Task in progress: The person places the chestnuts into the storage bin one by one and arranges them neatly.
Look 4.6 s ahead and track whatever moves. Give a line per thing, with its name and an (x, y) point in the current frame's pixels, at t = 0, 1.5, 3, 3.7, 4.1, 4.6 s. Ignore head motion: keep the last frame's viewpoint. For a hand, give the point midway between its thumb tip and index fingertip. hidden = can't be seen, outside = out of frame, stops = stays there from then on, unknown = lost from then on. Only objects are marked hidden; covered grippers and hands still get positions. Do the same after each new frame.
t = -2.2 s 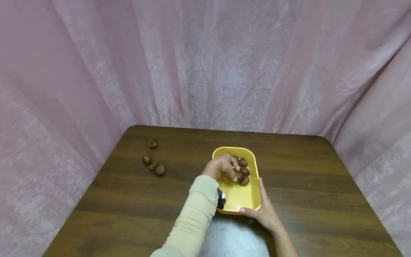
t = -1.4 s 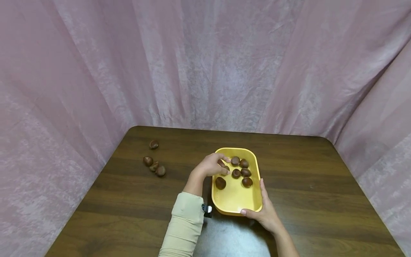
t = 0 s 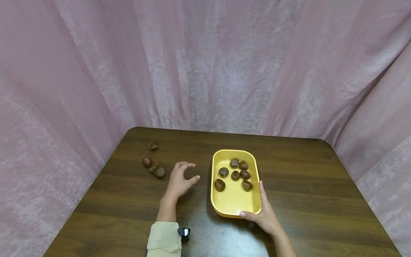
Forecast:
brown chestnut: (159, 173) (159, 172) (175, 178) (193, 174) (204, 171) (218, 169)
left hand: (195, 171) (160, 170) (175, 178) (193, 175) (205, 171) (219, 170)

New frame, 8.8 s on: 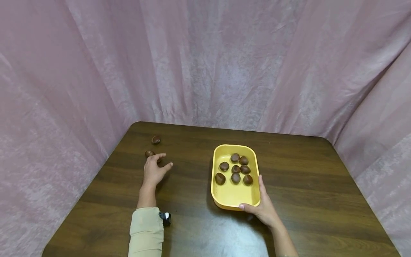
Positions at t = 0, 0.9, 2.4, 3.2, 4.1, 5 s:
brown chestnut: hidden (157, 157) (168, 164) (183, 162) (210, 160) (231, 165)
left hand: (167, 159) (161, 155) (168, 163) (184, 162) (210, 161) (228, 166)

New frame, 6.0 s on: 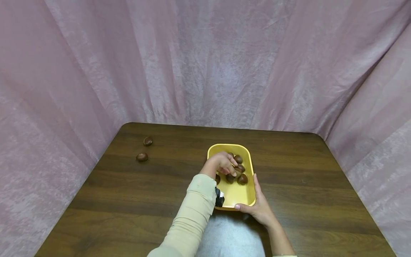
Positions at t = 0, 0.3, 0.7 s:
left hand: (234, 170) (232, 166) (224, 161)

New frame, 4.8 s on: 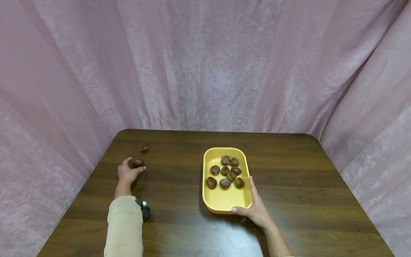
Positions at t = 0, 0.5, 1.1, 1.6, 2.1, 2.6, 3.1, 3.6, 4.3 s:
brown chestnut: (137, 163) (139, 164) (140, 164) (142, 164) (148, 166) (160, 168) (176, 169) (188, 166) (209, 160)
left hand: (137, 162) (137, 165) (137, 166) (140, 166) (147, 167) (159, 169) (175, 169) (188, 166) (207, 161)

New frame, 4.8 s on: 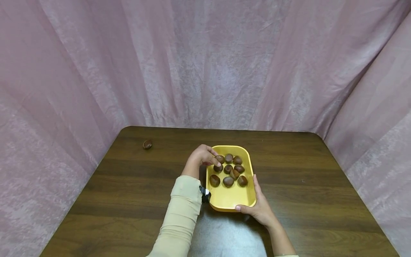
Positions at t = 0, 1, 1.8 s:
brown chestnut: (220, 159) (223, 174) (221, 173)
left hand: (217, 161) (226, 168) (213, 157)

